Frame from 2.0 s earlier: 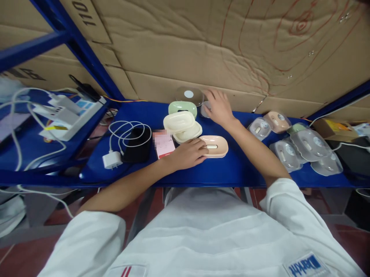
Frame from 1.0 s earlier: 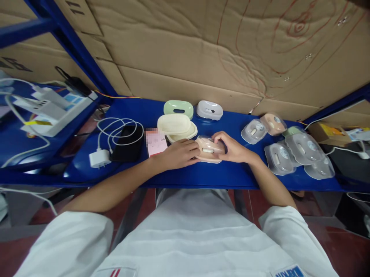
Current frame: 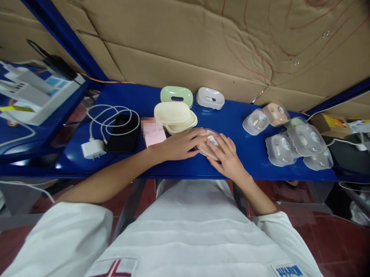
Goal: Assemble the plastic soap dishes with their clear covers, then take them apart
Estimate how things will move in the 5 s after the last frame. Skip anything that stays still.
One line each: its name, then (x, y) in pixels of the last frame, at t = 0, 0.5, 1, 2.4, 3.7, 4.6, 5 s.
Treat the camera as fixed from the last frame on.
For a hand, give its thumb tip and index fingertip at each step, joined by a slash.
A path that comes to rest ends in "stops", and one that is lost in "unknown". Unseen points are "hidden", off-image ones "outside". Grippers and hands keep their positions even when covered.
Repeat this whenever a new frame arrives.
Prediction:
peach soap dish tray: (209, 146) (224, 126) (238, 109) stops
clear soap dish cover: (210, 142) (226, 123) (239, 106) stops
grey soap dish tray: (210, 98) (210, 98) (205, 104) (201, 135) (200, 131) (198, 133) (208, 121)
cream soap dish base: (186, 122) (188, 119) (203, 136) (205, 147) hidden hidden hidden
clear soap dish cover: hidden hidden hidden (204, 111) (201, 127) (198, 128) (209, 118)
left hand: (199, 149)/(212, 140) (196, 137)/(197, 132) (199, 153)/(205, 154) (194, 145)/(192, 143) (193, 139)/(199, 124) (196, 140)/(196, 128) (192, 132)/(191, 120)
right hand: (209, 158)/(205, 141) (228, 135)/(222, 122) (211, 113)/(208, 111) (208, 123)/(209, 115) (208, 144)/(201, 129) (208, 144)/(201, 133) (216, 131)/(211, 119)

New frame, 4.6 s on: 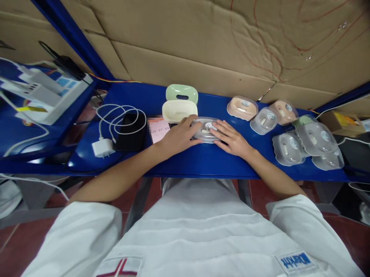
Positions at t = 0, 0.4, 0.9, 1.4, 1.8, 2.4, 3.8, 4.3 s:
grey soap dish tray: (206, 132) (216, 120) (229, 111) stops
clear soap dish cover: (207, 127) (217, 116) (229, 108) stops
green soap dish tray: (182, 95) (182, 95) (182, 95) (188, 87) (210, 131) (205, 132) stops
cream soap dish base: (179, 110) (181, 109) (206, 134) (208, 136) (209, 145) hidden hidden hidden
clear soap dish cover: hidden hidden hidden hidden (184, 94) (184, 94) (208, 127) (211, 127)
left hand: (202, 139)/(202, 127) (198, 130)/(197, 118) (191, 123)/(199, 118) (183, 99)/(184, 96) (207, 140)/(206, 136) (197, 143)/(198, 138) (201, 142)/(201, 128) (202, 140)/(201, 133)
right hand: (215, 143)/(207, 131) (222, 130)/(217, 117) (209, 147)/(203, 135) (214, 139)/(212, 120) (213, 148)/(208, 133) (211, 145)/(205, 136) (214, 143)/(209, 127) (214, 147)/(212, 128)

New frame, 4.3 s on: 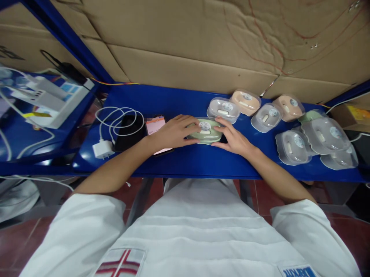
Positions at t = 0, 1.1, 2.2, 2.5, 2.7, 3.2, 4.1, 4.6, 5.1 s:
peach soap dish tray: (245, 103) (245, 103) (234, 101) (237, 100) (234, 103) (235, 111) (227, 105) (227, 104) (225, 98)
clear soap dish cover: (246, 100) (246, 100) (240, 98) (239, 97) (236, 100) (236, 107) (248, 100) stops
grey soap dish tray: (223, 111) (218, 111) (218, 107) (219, 125) stops
clear soap dish cover: (224, 107) (219, 107) (180, 94) stops
green soap dish tray: (204, 132) (195, 125) (188, 118) (189, 116) (186, 110) stops
clear soap dish cover: (205, 127) (193, 121) (162, 94) stops
left hand: (199, 140)/(199, 133) (193, 128)/(193, 119) (191, 128)/(196, 126) (188, 124)/(196, 121) (182, 119)/(195, 118) (190, 126)/(193, 126) (193, 129)/(194, 128) (193, 129)/(194, 129) (197, 136)/(194, 133)
right hand: (212, 146)/(210, 127) (220, 120)/(218, 107) (234, 101)/(230, 93) (236, 104)/(241, 92) (232, 105)/(233, 94) (237, 98)/(235, 98) (230, 114)/(230, 112) (230, 111)/(229, 107) (235, 103)/(232, 101)

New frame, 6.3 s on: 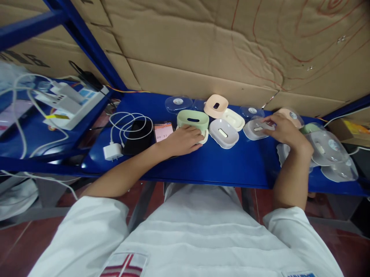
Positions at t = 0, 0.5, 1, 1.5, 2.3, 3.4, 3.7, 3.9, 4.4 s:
grey soap dish tray: (257, 129) (256, 127) (232, 110) stops
clear soap dish cover: (260, 125) (275, 127) stops
grey soap dish tray: hidden hidden hidden (289, 153) (255, 116) stops
clear soap dish cover: hidden hidden hidden (292, 149) (258, 123) hidden hidden hidden hidden
cream soap dish base: hidden hidden hidden hidden hidden (264, 155) (280, 147) (269, 110) (258, 104)
grey soap dish tray: (327, 148) (327, 148) (327, 148) (327, 148) (327, 148) (327, 148) (327, 148) (327, 148) (319, 143)
clear soap dish cover: (330, 145) (330, 145) (330, 145) (330, 145) (330, 145) (330, 145) (330, 145) (330, 145) (322, 141)
right hand: (262, 131)/(260, 123) (251, 131)/(251, 124) (259, 115)/(257, 107) (281, 156)/(297, 146) (262, 133)/(268, 124) (263, 152)/(268, 146) (275, 157)/(276, 153) (271, 127)/(275, 118) (305, 145)/(337, 139)

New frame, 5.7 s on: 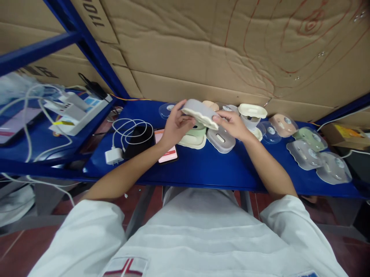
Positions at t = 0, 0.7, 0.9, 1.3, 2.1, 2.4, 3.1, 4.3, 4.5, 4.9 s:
grey soap dish tray: (200, 110) (203, 104) (207, 101) (218, 103) stops
cream soap dish base: (198, 119) (197, 122) (194, 121) (181, 106) (168, 106) stops
grey soap dish tray: (304, 155) (304, 155) (304, 155) (304, 155) (292, 147) (291, 144) (195, 114) (212, 84) (209, 101) (203, 103)
clear soap dish cover: (306, 153) (306, 153) (306, 153) (306, 153) (295, 144) (298, 144) (228, 106) hidden hidden hidden
cream soap dish base: hidden hidden hidden hidden hidden (285, 147) (196, 126) (193, 116) (177, 108) (177, 106)
left hand: (196, 125)/(187, 101) (193, 121)/(187, 104) (185, 115)/(181, 111) (179, 117)/(177, 107) (193, 124)/(195, 125) (207, 142)/(210, 127) (197, 128)/(187, 103) (185, 111)/(182, 103) (176, 105)/(164, 96) (182, 111)/(165, 93)
right hand: (209, 120)/(206, 123) (214, 113)/(211, 111) (216, 113)/(213, 107) (259, 109)/(267, 97) (285, 149)/(301, 145) (290, 149)/(304, 147) (228, 112)/(231, 104) (215, 93)/(211, 93) (215, 97)/(210, 98) (208, 103)/(203, 101)

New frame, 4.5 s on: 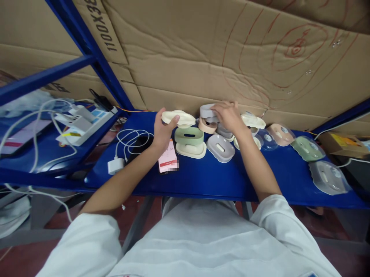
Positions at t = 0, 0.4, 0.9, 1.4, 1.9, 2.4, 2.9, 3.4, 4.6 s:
peach soap dish tray: (281, 135) (281, 135) (281, 135) (281, 135) (281, 135) (281, 135) (281, 135) (276, 132) (229, 108)
clear soap dish cover: (283, 132) (283, 132) (281, 130) (279, 129) (281, 133) (252, 114) (231, 112) (231, 112) hidden
left hand: (178, 116)/(167, 108) (184, 121)/(168, 105) (184, 129)/(184, 118) (195, 137)/(197, 137) (196, 140)/(198, 140) (196, 141)/(198, 141) (198, 144)/(198, 146) stops
right hand: (215, 109)/(210, 109) (208, 114)/(204, 112) (257, 104)/(253, 101) (275, 134)/(281, 129) (283, 132)/(286, 129) (258, 121)/(260, 112) (261, 121)/(260, 115) (275, 133)/(276, 131) (277, 129)/(273, 127)

